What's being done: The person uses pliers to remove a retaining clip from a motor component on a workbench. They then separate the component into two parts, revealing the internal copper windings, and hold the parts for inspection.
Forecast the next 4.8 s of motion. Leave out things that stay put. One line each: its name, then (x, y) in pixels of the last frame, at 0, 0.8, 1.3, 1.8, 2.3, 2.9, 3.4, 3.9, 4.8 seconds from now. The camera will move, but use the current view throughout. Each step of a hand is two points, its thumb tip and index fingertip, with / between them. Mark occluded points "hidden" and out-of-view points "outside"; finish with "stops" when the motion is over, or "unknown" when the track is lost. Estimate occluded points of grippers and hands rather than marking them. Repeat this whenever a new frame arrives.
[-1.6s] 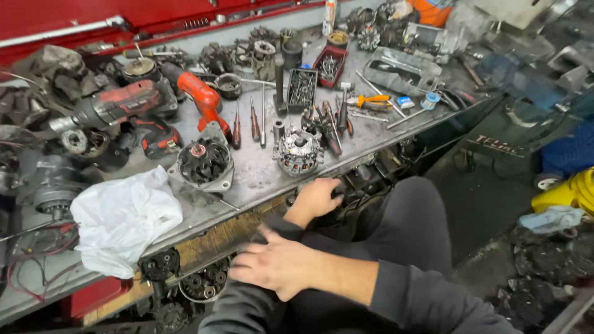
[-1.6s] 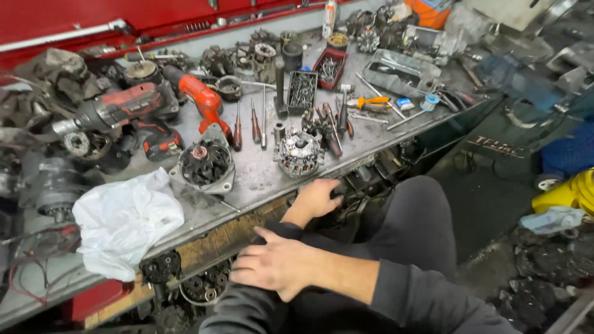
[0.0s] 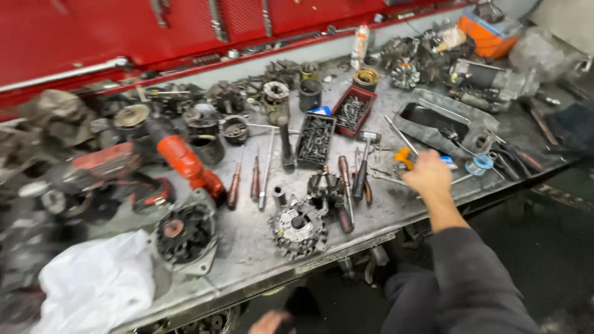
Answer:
orange-handled cutting pliers: (407, 160) (360, 249) (337, 265) (333, 262) (333, 267) (331, 266) (325, 265) (345, 252) (327, 263)
silver alternator housing with rectifier: (299, 229) (284, 237) (298, 243) (302, 247) (302, 244) (300, 240) (299, 240) (303, 245) (292, 243)
right hand: (406, 174)/(421, 161) (362, 264)/(352, 246) (340, 282)/(345, 253) (349, 272)/(337, 250) (347, 275)/(337, 253) (346, 270)/(334, 245) (343, 271)/(334, 256) (338, 260)/(349, 249) (342, 272)/(332, 246)

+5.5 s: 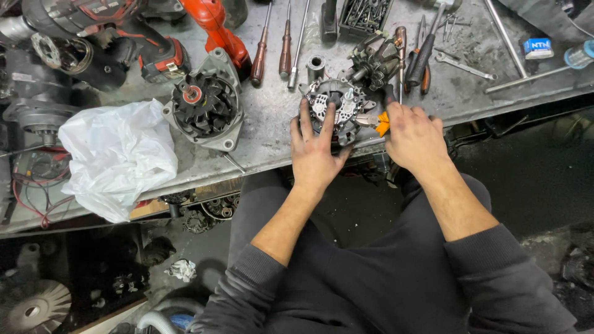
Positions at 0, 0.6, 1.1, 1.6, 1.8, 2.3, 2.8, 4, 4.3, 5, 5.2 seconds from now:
orange-handled cutting pliers: (382, 123) (393, 115) (398, 122) (391, 129) (391, 131) (389, 129) (387, 131) (342, 132) (352, 129) (383, 125) (384, 126)
silver alternator housing with rectifier: (333, 109) (334, 111) (335, 111) (339, 114) (337, 114) (341, 112) (341, 115) (304, 104) (319, 104) (351, 107) (352, 107)
left hand: (349, 149)/(331, 103) (349, 151)/(332, 104) (348, 153)/(332, 105) (334, 147)/(325, 126) (334, 152)/(313, 94) (354, 145)/(322, 112) (355, 148)/(324, 115) (302, 107)/(300, 92) (323, 118)/(328, 111) (341, 99)/(332, 76) (345, 98)/(343, 87)
right hand: (396, 137)/(393, 107) (397, 129)/(400, 109) (388, 131)/(405, 114) (398, 144)/(401, 113) (399, 148)/(400, 118) (398, 146)/(398, 115) (399, 146)/(394, 115) (356, 143)/(353, 132) (365, 139)/(365, 123) (392, 141)/(389, 110) (394, 140)/(392, 108)

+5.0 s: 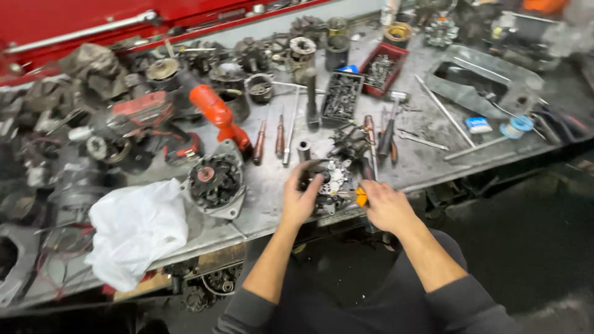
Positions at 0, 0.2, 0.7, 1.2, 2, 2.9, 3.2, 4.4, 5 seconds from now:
left hand: (320, 178)/(312, 162) (323, 178)/(321, 169) (324, 177)/(322, 172) (336, 186)/(330, 167) (340, 190)/(339, 172) (323, 199)/(311, 177) (334, 200)/(323, 187) (340, 205)/(317, 183) (337, 211)/(316, 182)
right hand: (371, 209)/(365, 184) (373, 209)/(367, 182) (376, 208)/(372, 183) (374, 208)/(368, 183) (373, 204)/(373, 195) (367, 202)/(372, 183) (367, 205)/(373, 190) (377, 212)/(373, 186) (376, 208)/(369, 181)

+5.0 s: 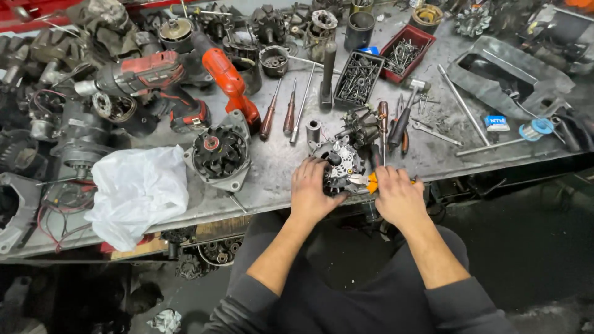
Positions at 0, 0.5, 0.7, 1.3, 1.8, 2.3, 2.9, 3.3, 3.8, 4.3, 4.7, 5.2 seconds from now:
silver alternator housing with rectifier: (338, 165) (339, 166) (339, 167) (331, 167) (330, 163) (330, 163) (332, 162) (324, 167) stops
left hand: (343, 194)/(325, 161) (345, 196)/(327, 162) (347, 197)/(328, 163) (328, 196)/(316, 158) (342, 189)/(316, 162) (343, 191)/(316, 163) (344, 192)/(317, 162) (349, 185)/(311, 164) (339, 192)/(315, 165) stops
right hand: (383, 195)/(380, 167) (382, 197)/(383, 172) (383, 191)/(385, 181) (384, 197)/(385, 173) (379, 195)/(380, 167) (373, 192)/(374, 171) (376, 186)/(377, 171) (382, 185)/(385, 168) (378, 196)/(376, 172) (377, 196)/(372, 170) (374, 196)/(374, 177) (377, 189)/(381, 174)

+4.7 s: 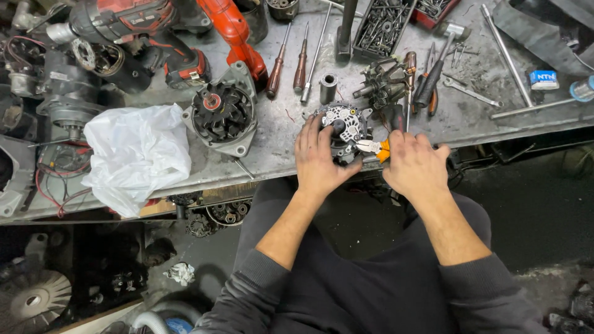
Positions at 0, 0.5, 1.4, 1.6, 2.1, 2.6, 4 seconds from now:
orange-handled cutting pliers: (382, 150) (394, 142) (400, 147) (400, 146) (389, 159) (388, 154) (389, 152)
left hand: (357, 159)/(331, 129) (358, 158)/(332, 127) (315, 97)/(314, 92) (317, 100)/(316, 94) (353, 166)/(328, 109) (361, 161)/(323, 118) (361, 162)/(322, 120)
right hand: (396, 163)/(397, 142) (400, 156)/(407, 138) (391, 158)/(409, 145) (398, 160)/(410, 143) (393, 173)/(400, 148) (395, 172)/(402, 143) (401, 167)/(405, 145)

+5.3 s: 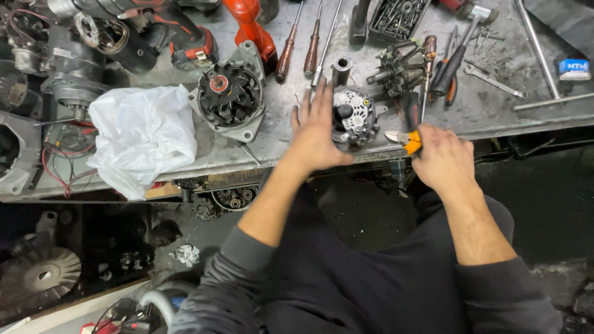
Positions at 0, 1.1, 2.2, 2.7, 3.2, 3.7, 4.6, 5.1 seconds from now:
orange-handled cutting pliers: (412, 142) (384, 140) (388, 139) (386, 139) (403, 134) (396, 138) (391, 141) (389, 142)
left hand: (351, 159)/(321, 80) (346, 140)/(327, 90) (354, 151)/(326, 89) (353, 151)/(326, 90) (357, 149)/(328, 89) (373, 140)/(323, 94) stops
right hand: (422, 155)/(424, 134) (398, 156)/(396, 132) (399, 154)/(400, 132) (398, 152)/(398, 135) (406, 148)/(414, 129) (407, 154)/(411, 131) (404, 156)/(412, 139) (392, 162)/(408, 141)

